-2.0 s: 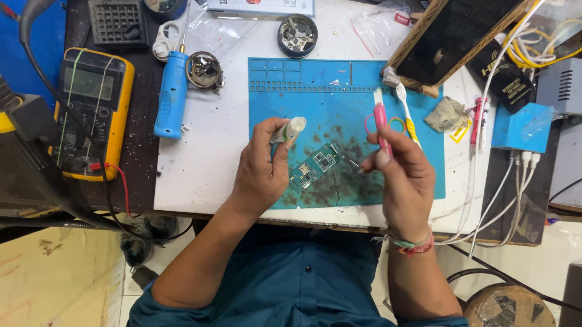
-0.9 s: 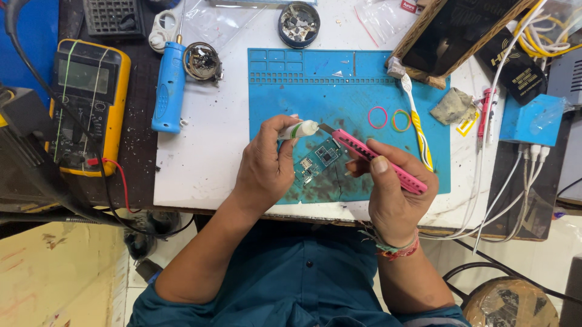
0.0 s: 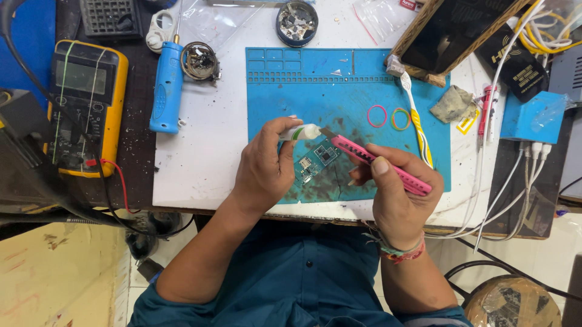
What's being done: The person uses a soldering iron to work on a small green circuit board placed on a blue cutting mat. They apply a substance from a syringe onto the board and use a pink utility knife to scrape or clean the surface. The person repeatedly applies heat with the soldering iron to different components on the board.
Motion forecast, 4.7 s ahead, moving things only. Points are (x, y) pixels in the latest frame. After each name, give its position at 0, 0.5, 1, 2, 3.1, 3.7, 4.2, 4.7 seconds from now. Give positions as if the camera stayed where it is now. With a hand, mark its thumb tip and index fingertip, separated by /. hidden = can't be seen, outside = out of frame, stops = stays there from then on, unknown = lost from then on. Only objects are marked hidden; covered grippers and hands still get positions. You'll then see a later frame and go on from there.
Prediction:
white syringe with green label: (301, 133) (302, 136) (263, 91) (257, 76) stops
pink utility knife: (379, 164) (368, 154) (384, 171) (357, 190) (423, 121) stops
black soldering iron: hidden hidden hidden hidden hidden hidden (278, 134) (414, 206)
left hand: (292, 138)/(293, 122) (279, 137)/(286, 123) (294, 138)/(294, 117) (314, 178)/(311, 164) unknown
right hand: (380, 161)/(372, 148) (387, 152)/(370, 147) (384, 186)/(385, 167) (357, 200)/(358, 188) (365, 184)/(376, 172) (365, 186)/(373, 178) (347, 197)/(361, 183) (406, 192)/(404, 178)

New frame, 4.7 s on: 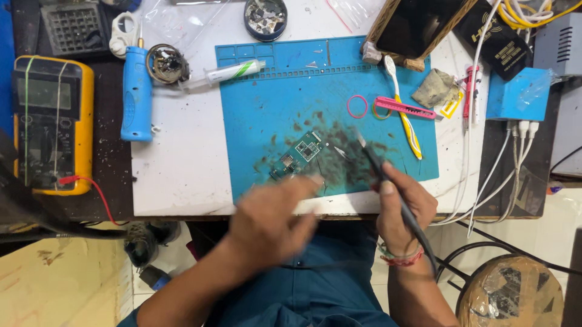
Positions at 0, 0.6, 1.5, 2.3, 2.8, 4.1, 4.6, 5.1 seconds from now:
black soldering iron: (398, 198) (394, 202) (357, 213) (356, 211) (356, 212) (354, 211) stops
left hand: (321, 220)/(320, 186) (299, 174)/(291, 147) (298, 174)/(292, 151) (297, 175)/(287, 156) stops
right hand: (390, 184)/(388, 169) (386, 196)/(389, 189) (339, 195)/(349, 188) (338, 195)/(348, 189) stops

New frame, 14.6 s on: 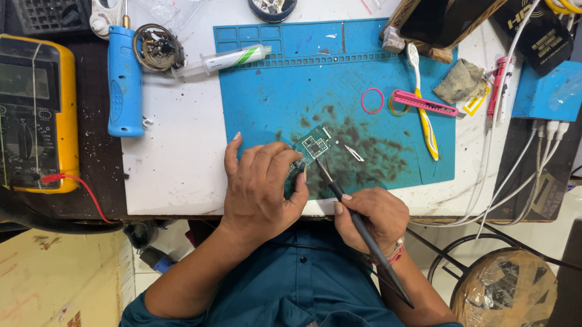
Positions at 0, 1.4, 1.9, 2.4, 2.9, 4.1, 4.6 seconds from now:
right hand: (340, 200)/(347, 198) (334, 200)/(341, 196) (329, 200)/(339, 193) (327, 200)/(337, 190) (326, 198)/(336, 189) (326, 196)/(332, 184) (326, 197)/(332, 183)

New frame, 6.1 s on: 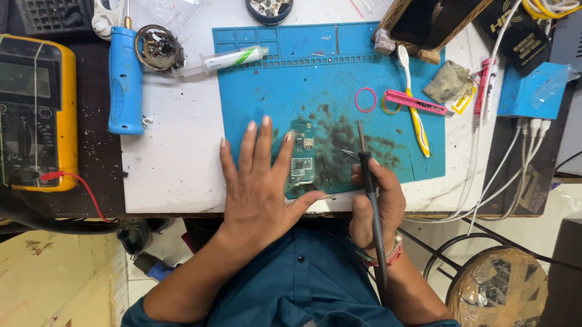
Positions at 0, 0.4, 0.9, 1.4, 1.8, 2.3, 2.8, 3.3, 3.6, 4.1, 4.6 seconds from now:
black soldering iron: (372, 198) (357, 213) (351, 216) (350, 211) stops
small green circuit board: (303, 158) (299, 147) (310, 134) stops
left hand: (321, 194)/(286, 138) (295, 179)/(283, 136) (302, 170)/(288, 142) stops
right hand: (357, 190)/(373, 161) (340, 195)/(348, 185) (331, 194)/(341, 186) stops

